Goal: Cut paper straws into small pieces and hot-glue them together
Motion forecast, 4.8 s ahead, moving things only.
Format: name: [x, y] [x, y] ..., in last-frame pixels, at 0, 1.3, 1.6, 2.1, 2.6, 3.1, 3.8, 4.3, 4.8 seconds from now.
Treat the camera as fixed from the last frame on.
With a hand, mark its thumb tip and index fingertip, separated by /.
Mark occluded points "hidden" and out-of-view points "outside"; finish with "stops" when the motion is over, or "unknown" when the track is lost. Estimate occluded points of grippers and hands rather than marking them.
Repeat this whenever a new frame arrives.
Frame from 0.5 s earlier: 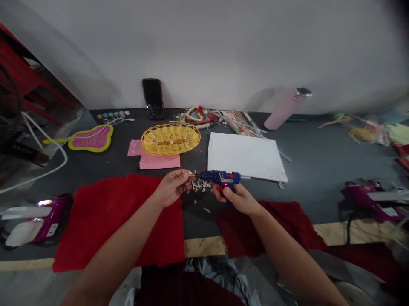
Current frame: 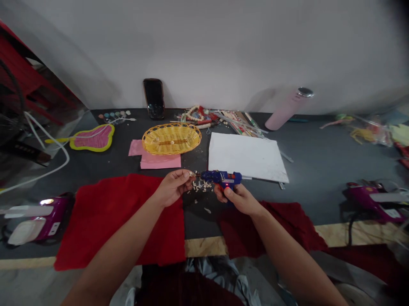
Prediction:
blue hot glue gun: [225, 178] [227, 178] [252, 159] [260, 156] [255, 158] stops
small glued paper straw piece: [192, 175] [192, 174] [193, 174] [188, 175] [186, 171] [183, 167] [191, 176] [193, 181] [193, 181]
left hand: [190, 175]/[191, 176] [189, 174]/[191, 176] [189, 173]/[191, 176] [184, 172]/[187, 174] [184, 172]/[187, 173] [180, 169]/[183, 170] [189, 177]/[191, 178] [192, 179]/[195, 181] [193, 179]/[194, 182]
right hand: [226, 189]/[220, 196] [230, 187]/[220, 193] [262, 160]/[240, 164] [260, 153]/[263, 166] [206, 175]/[202, 174] [204, 181]/[198, 182] [200, 177]/[199, 177] [197, 181]/[197, 181] [197, 183]/[198, 180]

